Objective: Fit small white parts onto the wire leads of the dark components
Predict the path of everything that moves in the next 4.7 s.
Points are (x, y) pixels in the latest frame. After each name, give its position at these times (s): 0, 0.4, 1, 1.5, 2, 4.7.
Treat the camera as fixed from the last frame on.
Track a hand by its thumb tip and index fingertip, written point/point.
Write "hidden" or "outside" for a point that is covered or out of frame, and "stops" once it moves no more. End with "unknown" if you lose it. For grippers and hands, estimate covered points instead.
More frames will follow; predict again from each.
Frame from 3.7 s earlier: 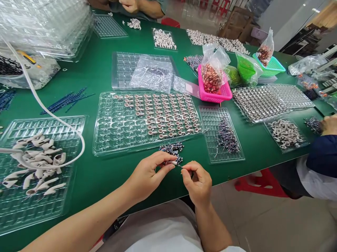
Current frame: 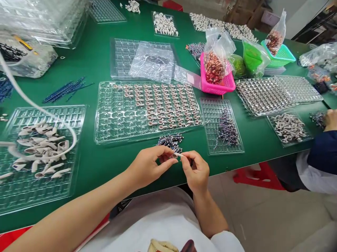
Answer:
left hand: (175, 160)/(174, 156) (171, 156)/(172, 158) (175, 161)/(177, 157) (175, 160)/(177, 158) (173, 160)/(177, 159) (132, 98)/(129, 103)

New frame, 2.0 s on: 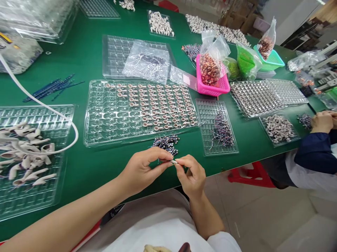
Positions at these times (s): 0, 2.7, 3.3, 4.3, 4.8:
white plastic earbud shell: (110, 85) hidden (157, 142) (149, 150) (151, 153)
left hand: (169, 162)/(173, 162) (126, 98)/(122, 103) (163, 143)/(165, 141) (159, 151)/(165, 154) (166, 162)/(167, 165)
right hand: (178, 165)/(176, 162) (178, 161)/(175, 157) (184, 156)/(181, 155) (180, 167)/(179, 169) (175, 164)/(173, 165)

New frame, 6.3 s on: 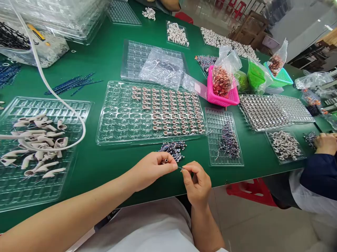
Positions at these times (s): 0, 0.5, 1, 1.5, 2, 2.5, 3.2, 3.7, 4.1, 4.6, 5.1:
white plastic earbud shell: (166, 161) (166, 161) (166, 156) (170, 158) (173, 159) (176, 161) (175, 161) (176, 162) (178, 163) (180, 165) (181, 166)
dark component with wire leads: (181, 168) (183, 167) (189, 165) (188, 165) (192, 164) (189, 164) (187, 163) (185, 164) (184, 165) (184, 167) hidden
left hand: (179, 166)/(174, 170) (178, 167)/(173, 171) (174, 159)/(174, 161) unknown
right hand: (185, 171)/(183, 171) (188, 170)/(187, 171) (193, 166)/(191, 169) (190, 168)/(190, 169) (196, 169)/(192, 169) (195, 169)/(192, 169) (193, 168)/(190, 169) (190, 168)/(187, 170) (188, 168)/(186, 172) (186, 169)/(184, 172) (185, 170)/(183, 169)

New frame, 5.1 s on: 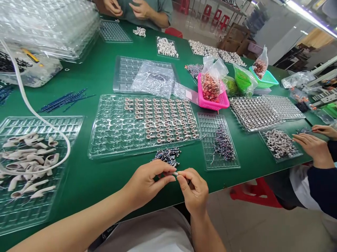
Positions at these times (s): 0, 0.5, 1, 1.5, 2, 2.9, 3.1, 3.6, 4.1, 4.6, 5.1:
left hand: (172, 176)/(176, 173) (173, 177)/(177, 174) (174, 179)/(178, 177) (174, 179)/(181, 178) (173, 180)/(179, 176) (173, 180)/(180, 178) (173, 180)/(180, 178) (173, 178)/(174, 173) (169, 173)/(170, 178) (167, 169)/(166, 176) (173, 174)/(175, 171)
right hand: (180, 177)/(177, 176) (179, 178)/(177, 174) (179, 181)/(178, 178) (179, 183)/(177, 178) (181, 182)/(178, 178) (178, 180)/(177, 181) (177, 180)/(177, 182) (184, 174)/(184, 179) (184, 175)/(183, 181) stops

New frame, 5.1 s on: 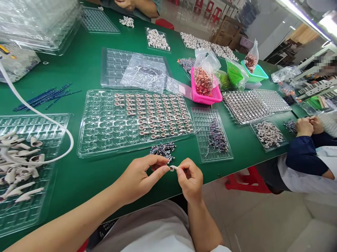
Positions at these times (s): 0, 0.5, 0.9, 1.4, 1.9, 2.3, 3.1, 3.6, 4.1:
white plastic earbud shell: (173, 167) (170, 166) (103, 157) hidden hidden hidden hidden hidden hidden
white plastic earbud shell: (119, 104) (119, 104) hidden hidden hidden (160, 152) (150, 154) (155, 166) (153, 164)
dark component with wire leads: hidden hidden hidden hidden hidden hidden (178, 162) (170, 168) (168, 168)
left hand: (168, 167)/(170, 165) (170, 168)/(172, 168) (94, 160)/(100, 156) (96, 118)/(98, 114) (123, 101)/(120, 105) (163, 153)/(165, 146) (151, 153)/(159, 155) (165, 168)/(165, 171) (166, 165)/(163, 171)
right hand: (180, 169)/(179, 175) (175, 171)/(173, 170) (172, 170)/(176, 158) (172, 170)/(173, 161) (176, 170)/(173, 164) (176, 166)/(174, 165) (183, 166)/(182, 165) (177, 170)/(175, 169) (174, 172)/(171, 169)

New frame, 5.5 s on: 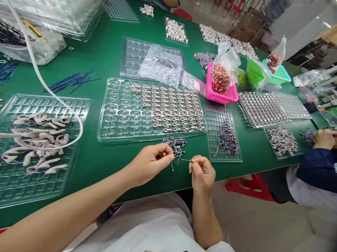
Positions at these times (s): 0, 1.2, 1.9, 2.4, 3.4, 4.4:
white plastic earbud shell: (164, 154) (177, 156) (179, 158) (179, 161) (181, 164) (181, 160)
left hand: (174, 156)/(171, 162) (177, 156)/(180, 153) (177, 160)/(180, 156) (177, 162)/(182, 160) (177, 164)/(184, 163) (175, 161)/(178, 162)
right hand: (193, 163)/(192, 165) (191, 163)/(190, 166) (187, 165)/(185, 167) (185, 165)/(183, 168) (184, 167)/(182, 163) (187, 164)/(186, 168)

